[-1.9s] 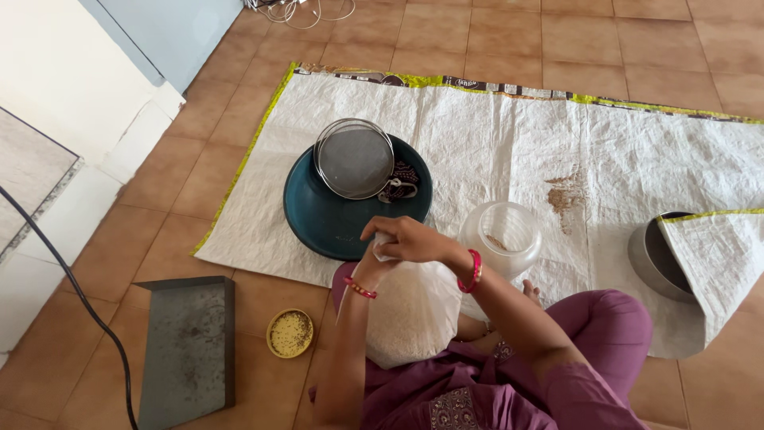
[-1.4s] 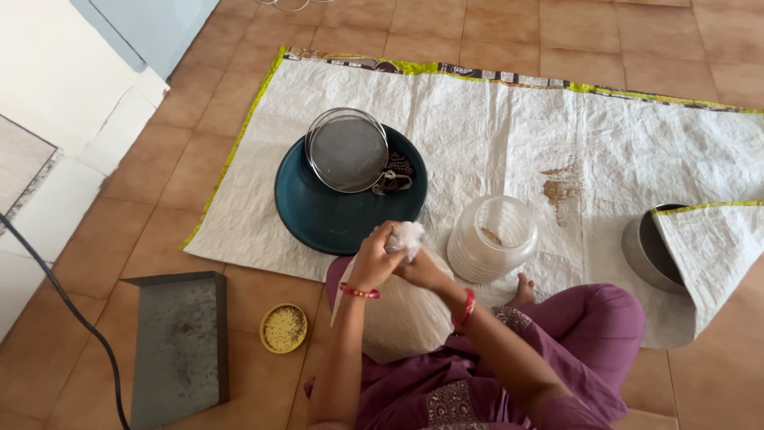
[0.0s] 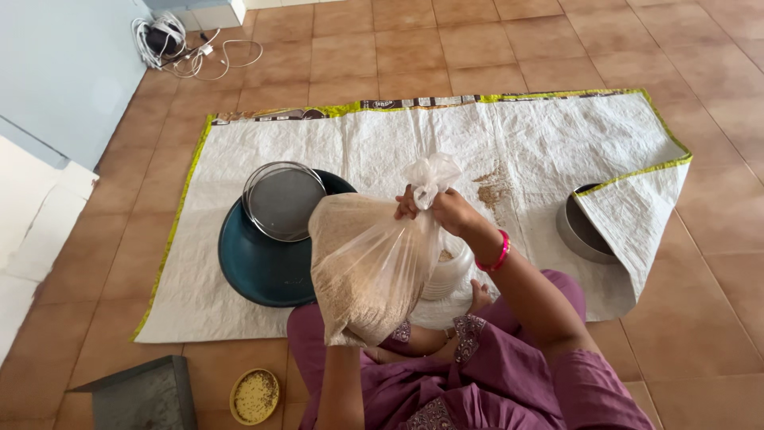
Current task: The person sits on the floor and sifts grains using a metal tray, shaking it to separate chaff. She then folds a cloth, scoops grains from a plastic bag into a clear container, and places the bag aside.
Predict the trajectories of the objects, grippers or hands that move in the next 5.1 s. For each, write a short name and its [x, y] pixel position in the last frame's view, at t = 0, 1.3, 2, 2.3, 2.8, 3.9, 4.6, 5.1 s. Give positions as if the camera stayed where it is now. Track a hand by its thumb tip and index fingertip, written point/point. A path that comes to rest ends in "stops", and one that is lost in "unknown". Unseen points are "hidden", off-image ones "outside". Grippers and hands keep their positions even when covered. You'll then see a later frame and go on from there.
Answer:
clear plastic bag of grains: [372, 263] [375, 245] [376, 237] [376, 235] [383, 233] [389, 227] [392, 231] [391, 233]
left hand: [350, 250]/[363, 234] [329, 231]/[347, 217] [321, 217]/[343, 205] [318, 213]/[341, 200] [319, 207]/[340, 198] [328, 196]/[342, 192] [336, 203]/[348, 202] [337, 204]/[346, 205]
right hand: [411, 193]/[415, 210] [428, 190]/[430, 203] [432, 187]/[431, 204] [434, 189]/[432, 204] [443, 201]/[442, 205] [453, 211]/[453, 207] stops

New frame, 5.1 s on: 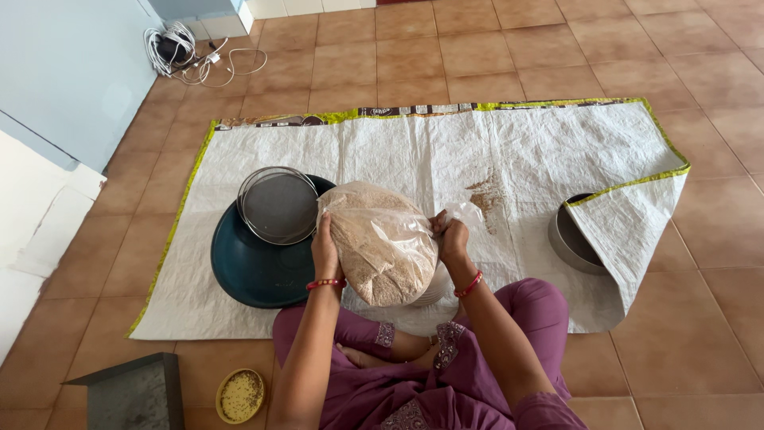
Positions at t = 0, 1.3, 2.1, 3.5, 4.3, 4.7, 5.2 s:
clear plastic bag of grains: [380, 242] [390, 235] [409, 225] [427, 229] [427, 236] [425, 242] [422, 243]
left hand: [324, 213]/[335, 214] [334, 196]/[346, 200] [366, 177]/[367, 175] [403, 198]/[393, 201] [409, 215]/[413, 211] [392, 213]/[396, 209] [380, 190]/[382, 187]
right hand: [443, 226]/[442, 224] [446, 221]/[441, 218] [459, 210]/[429, 205] [459, 206]/[430, 204] [467, 214]/[438, 207] stops

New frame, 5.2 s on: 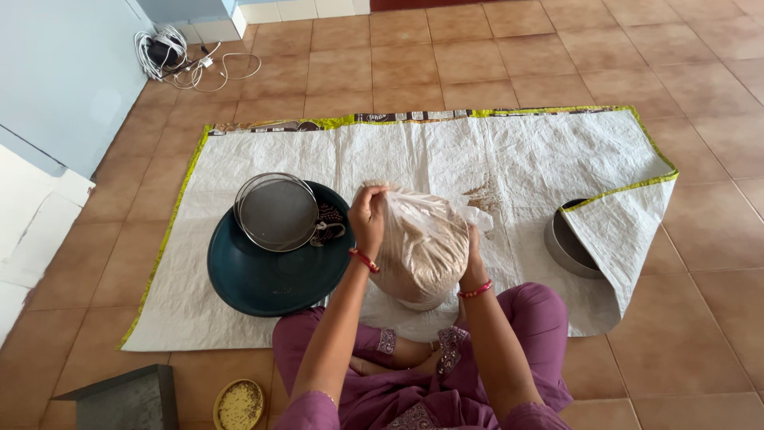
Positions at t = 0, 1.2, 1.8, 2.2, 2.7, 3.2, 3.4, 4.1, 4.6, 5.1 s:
clear plastic bag of grains: [421, 244] [425, 244] [427, 241] [430, 239] [418, 234] [397, 241] [396, 246] [390, 248] [391, 248] [404, 237]
left hand: [381, 192]/[383, 189] [398, 170]/[408, 163] [407, 167]/[416, 162] [413, 162]/[417, 160] [373, 170]/[378, 169] [343, 211]/[348, 210] [340, 225]/[344, 223] [332, 266]/[357, 246] [337, 250]/[354, 240] [352, 216]/[359, 224]
right hand: [465, 219]/[440, 211] [471, 218]/[444, 206] [465, 214]/[433, 203] [465, 214]/[436, 203] [459, 215]/[438, 206] [455, 220]/[456, 222] [453, 222]/[455, 221] [451, 222]/[451, 221] [447, 228]/[446, 225] [450, 211]/[434, 212]

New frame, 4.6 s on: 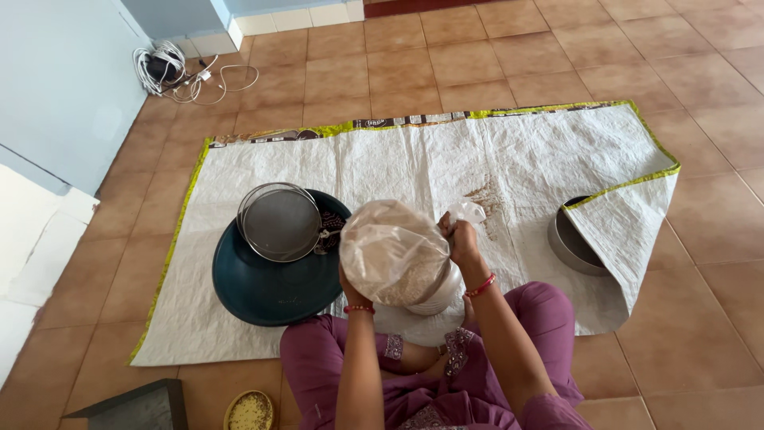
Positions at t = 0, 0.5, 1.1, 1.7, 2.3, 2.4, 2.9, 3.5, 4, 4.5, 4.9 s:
clear plastic bag of grains: [394, 251] [406, 239] [423, 228] [447, 231] [454, 233] [456, 232] [454, 234] stops
left hand: [340, 256]/[357, 244] [354, 221]/[361, 229] [380, 201]/[381, 206] [432, 198]/[426, 205] [399, 197]/[395, 198] [404, 201]/[406, 204] [415, 207]/[399, 209] [413, 205]/[406, 199] [423, 198]/[411, 185] [425, 202]/[414, 188] [427, 203]/[414, 187]
right hand: [449, 229]/[448, 226] [452, 212]/[436, 213] unknown

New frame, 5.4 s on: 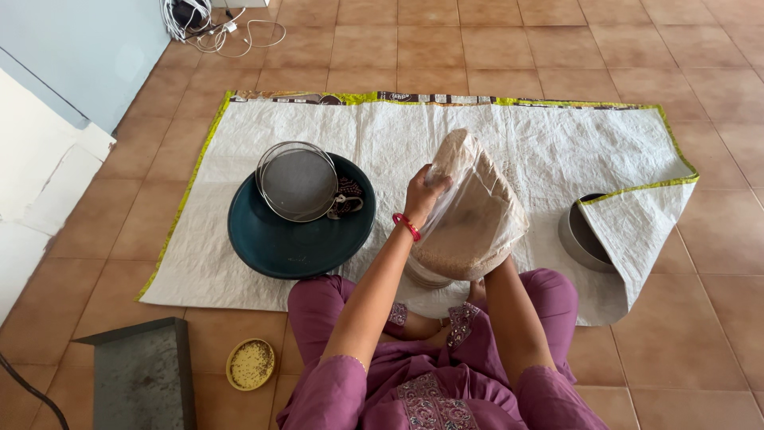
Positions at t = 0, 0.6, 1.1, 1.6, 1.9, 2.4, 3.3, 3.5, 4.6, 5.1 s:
clear plastic bag of grains: [468, 210] [470, 217] [467, 223] [468, 225] [469, 224] [470, 229] hidden hidden [456, 235] [442, 245]
left hand: [451, 180]/[444, 167] [451, 181]/[445, 173] [448, 162]/[437, 167] [450, 154]/[447, 156] [461, 146]/[462, 150] [473, 172]/[466, 174] [473, 187]/[466, 148] [484, 209]/[483, 178] [508, 275]/[493, 238] [427, 266]/[421, 259]

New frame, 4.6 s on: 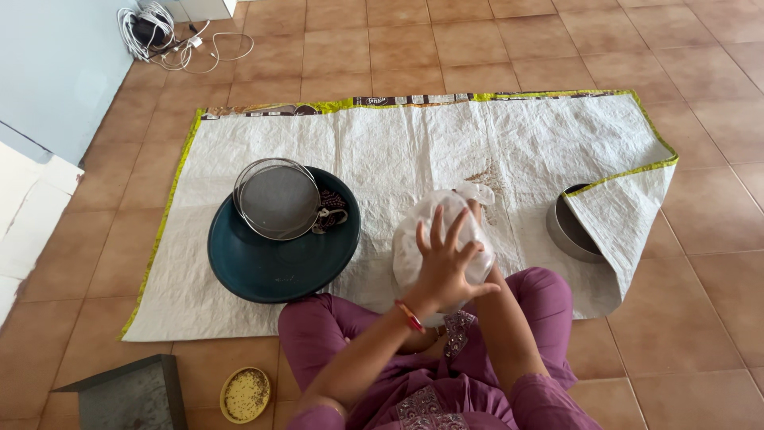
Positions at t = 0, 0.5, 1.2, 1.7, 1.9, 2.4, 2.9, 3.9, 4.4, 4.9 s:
clear plastic bag of grains: [439, 245] [427, 254] [412, 250] [411, 230] [418, 225] [424, 214] [428, 208] [419, 200] [420, 194] [405, 204]
left hand: [493, 285]/[475, 247] [413, 277]/[406, 270] [373, 252]/[367, 250] [384, 196]/[377, 193] [403, 183]/[397, 179] [428, 158]/[422, 149] [442, 152]/[437, 135] [394, 177]/[373, 144] [405, 206]/[399, 193] [377, 221]/[386, 216]

